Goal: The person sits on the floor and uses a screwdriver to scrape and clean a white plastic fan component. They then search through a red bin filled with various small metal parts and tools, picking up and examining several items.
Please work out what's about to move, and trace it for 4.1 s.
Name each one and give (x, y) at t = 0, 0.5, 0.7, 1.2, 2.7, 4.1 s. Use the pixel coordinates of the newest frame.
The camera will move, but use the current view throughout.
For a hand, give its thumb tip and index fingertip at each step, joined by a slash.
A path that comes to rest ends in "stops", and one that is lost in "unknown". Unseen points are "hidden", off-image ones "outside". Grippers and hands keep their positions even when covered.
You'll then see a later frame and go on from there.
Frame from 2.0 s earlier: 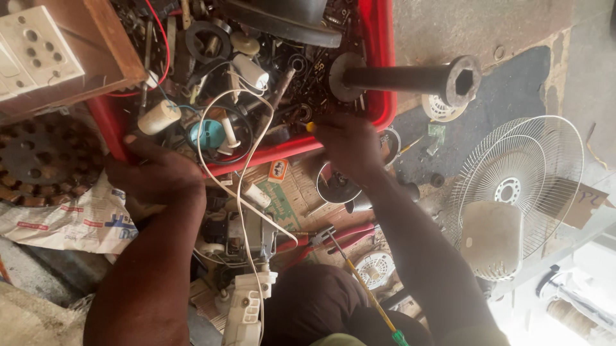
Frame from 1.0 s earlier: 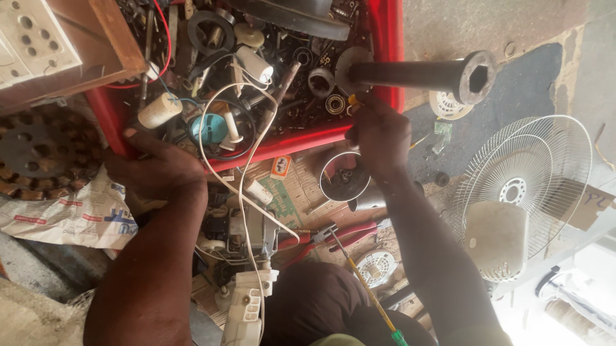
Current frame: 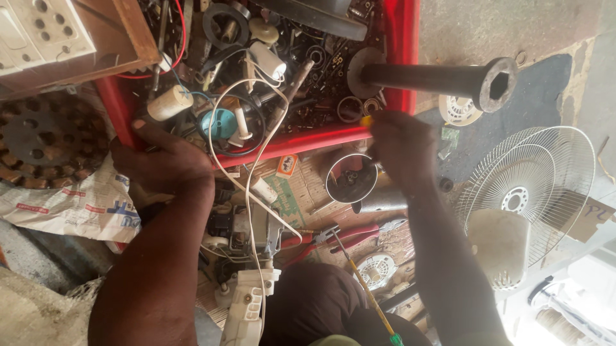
yellow-handled screwdriver: (366, 121) (354, 118) (336, 103) hidden (190, 125) (233, 122)
red plastic parts bin: (260, 62) (260, 59) (261, 54) (264, 33) (268, 25) (266, 33)
cream cylindrical capacitor: (170, 103) (170, 103) (170, 103) (170, 103) (156, 96) (305, 35)
left hand: (136, 118)/(114, 137) (139, 118)/(115, 134) (140, 119)/(121, 131) (143, 117)/(131, 127) (139, 122)/(135, 120) (136, 124)/(152, 122)
right hand: (377, 124)/(373, 115) (366, 123)/(363, 114) (349, 107)/(343, 98) (243, 60)/(233, 44) (195, 121)/(165, 86) (236, 129)/(219, 104)

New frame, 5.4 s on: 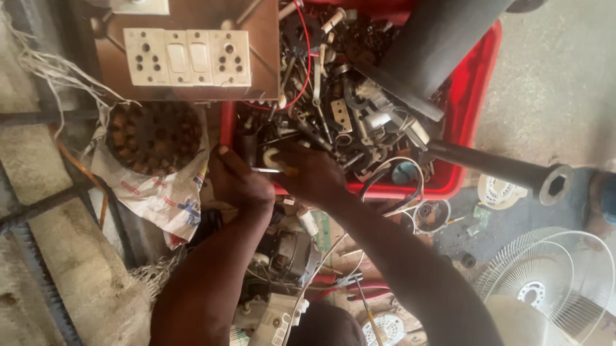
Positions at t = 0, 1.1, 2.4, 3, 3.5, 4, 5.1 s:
yellow-handled screwdriver: (287, 171) (376, 157) (357, 165) (333, 135) (313, 59) hidden (313, 156)
wooden switchboard box: (185, 48) (185, 48) (185, 48) (185, 48) (186, 37) (168, 16) (168, 16)
left hand: (223, 148)/(226, 142) (221, 150)/(226, 143) (222, 154)/(226, 145) (224, 152)/(227, 143) (227, 149)/(229, 138) (228, 147)/(234, 143) (259, 140)/(231, 138)
right hand: (269, 173)/(267, 153) (364, 164)/(361, 150) (349, 169)/(343, 177) (340, 144)/(333, 135) (303, 71)/(297, 55) (292, 110)/(290, 118) (311, 159)/(304, 147)

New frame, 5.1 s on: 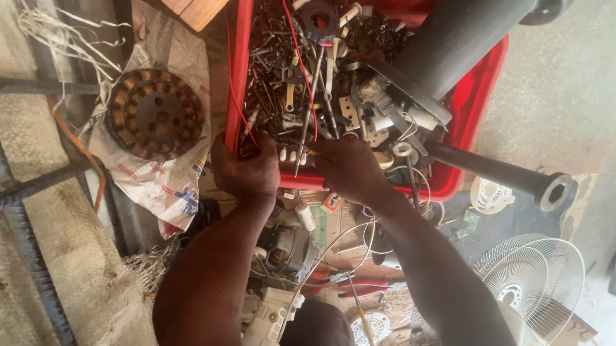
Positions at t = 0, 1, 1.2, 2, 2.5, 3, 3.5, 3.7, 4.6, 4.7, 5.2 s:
yellow-handled screwdriver: (316, 153) (367, 122) (433, 104) (583, 39) (472, 17) (478, 63) (420, 108) (401, 125) (390, 117) (389, 116) (383, 111)
red plastic parts bin: (358, 96) (354, 93) (353, 92) (349, 87) (349, 96) (350, 94) (348, 89) stops
large black plastic spool: (452, 48) (452, 48) (471, 27) outside outside outside stops
white cylindrical capacitor: (382, 122) (382, 122) (382, 122) (382, 122) (382, 122) (382, 122) (382, 122) (382, 121) (439, 90) stops
left hand: (261, 133)/(233, 128) (244, 145)/(227, 131) (244, 145)/(226, 131) (242, 146)/(230, 131) (243, 141)/(230, 127) (244, 137)/(227, 124) (239, 145)/(220, 129) stops
right hand: (314, 155)/(306, 143) (371, 127)/(362, 117) (417, 105)/(435, 85) (548, 29)/(548, 34) outside/(452, 0) (472, 56)/(459, 61) (420, 114)/(423, 102) (385, 132)/(384, 124) (439, 102)/(444, 91) (448, 97)/(453, 84) (381, 112)/(376, 112)

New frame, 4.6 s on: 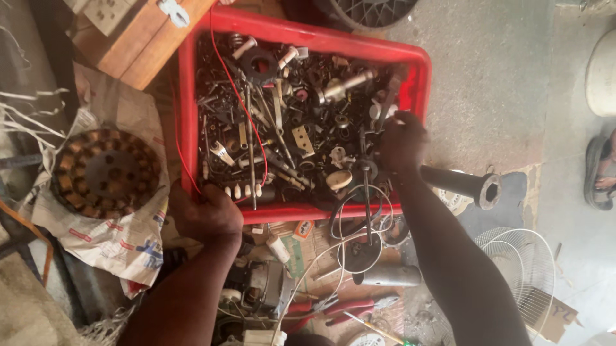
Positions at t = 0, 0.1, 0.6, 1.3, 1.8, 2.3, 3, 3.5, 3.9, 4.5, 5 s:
yellow-handled screwdriver: (342, 141) (340, 140) (335, 137) (363, 125) hidden hidden (383, 121) (296, 114) (390, 135) (375, 112) (362, 91)
black notched plastic ring: (259, 65) (259, 65) (259, 65) (259, 65) (259, 65) (259, 65) (259, 65) (289, 107) (356, 146) stops
right hand: (384, 122)/(387, 111) (389, 117)/(392, 105) (333, 138)/(330, 138) (357, 133)/(359, 123) (327, 151)/(323, 147) (351, 163)/(351, 153) (381, 123)/(379, 113) (302, 129)/(289, 116) (394, 132)/(393, 139) (332, 106)/(320, 85) (375, 93)/(366, 86)

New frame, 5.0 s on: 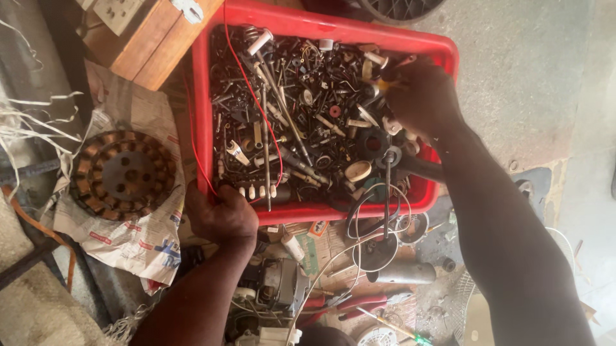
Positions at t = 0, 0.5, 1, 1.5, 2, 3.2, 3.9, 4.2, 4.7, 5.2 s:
yellow-handled screwdriver: (382, 85) (321, 85) (332, 114) (351, 101) (348, 92) (366, 88) (337, 120) (346, 146) (353, 112) (324, 113)
right hand: (396, 87)/(386, 79) (328, 86)/(319, 73) (342, 115)/(335, 108) (357, 106)/(352, 97) (353, 98)/(351, 83) (369, 98)/(367, 85) (344, 119)/(340, 112) (354, 145)/(350, 142) (360, 114)/(356, 110) (326, 119)/(324, 106)

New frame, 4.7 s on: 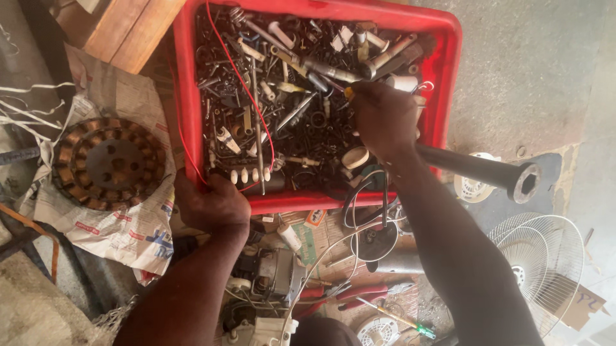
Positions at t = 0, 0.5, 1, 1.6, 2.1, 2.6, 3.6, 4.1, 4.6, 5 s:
yellow-handled screwdriver: (348, 92) (318, 95) (313, 160) (322, 172) (317, 154) (342, 137) (339, 138) (341, 130) (346, 131) (356, 127)
red plastic parts bin: (314, 100) (316, 100) (314, 103) (315, 104) (315, 107) (316, 108) (313, 109) stops
right hand: (355, 94)/(352, 90) (320, 101)/(318, 87) (322, 154)/(315, 157) (331, 165)/(329, 173) (323, 152)/(317, 152) (349, 130)/(342, 133) (347, 136)/(341, 129) (350, 133)/(348, 123) (358, 132)/(352, 127) (368, 136)/(362, 126)

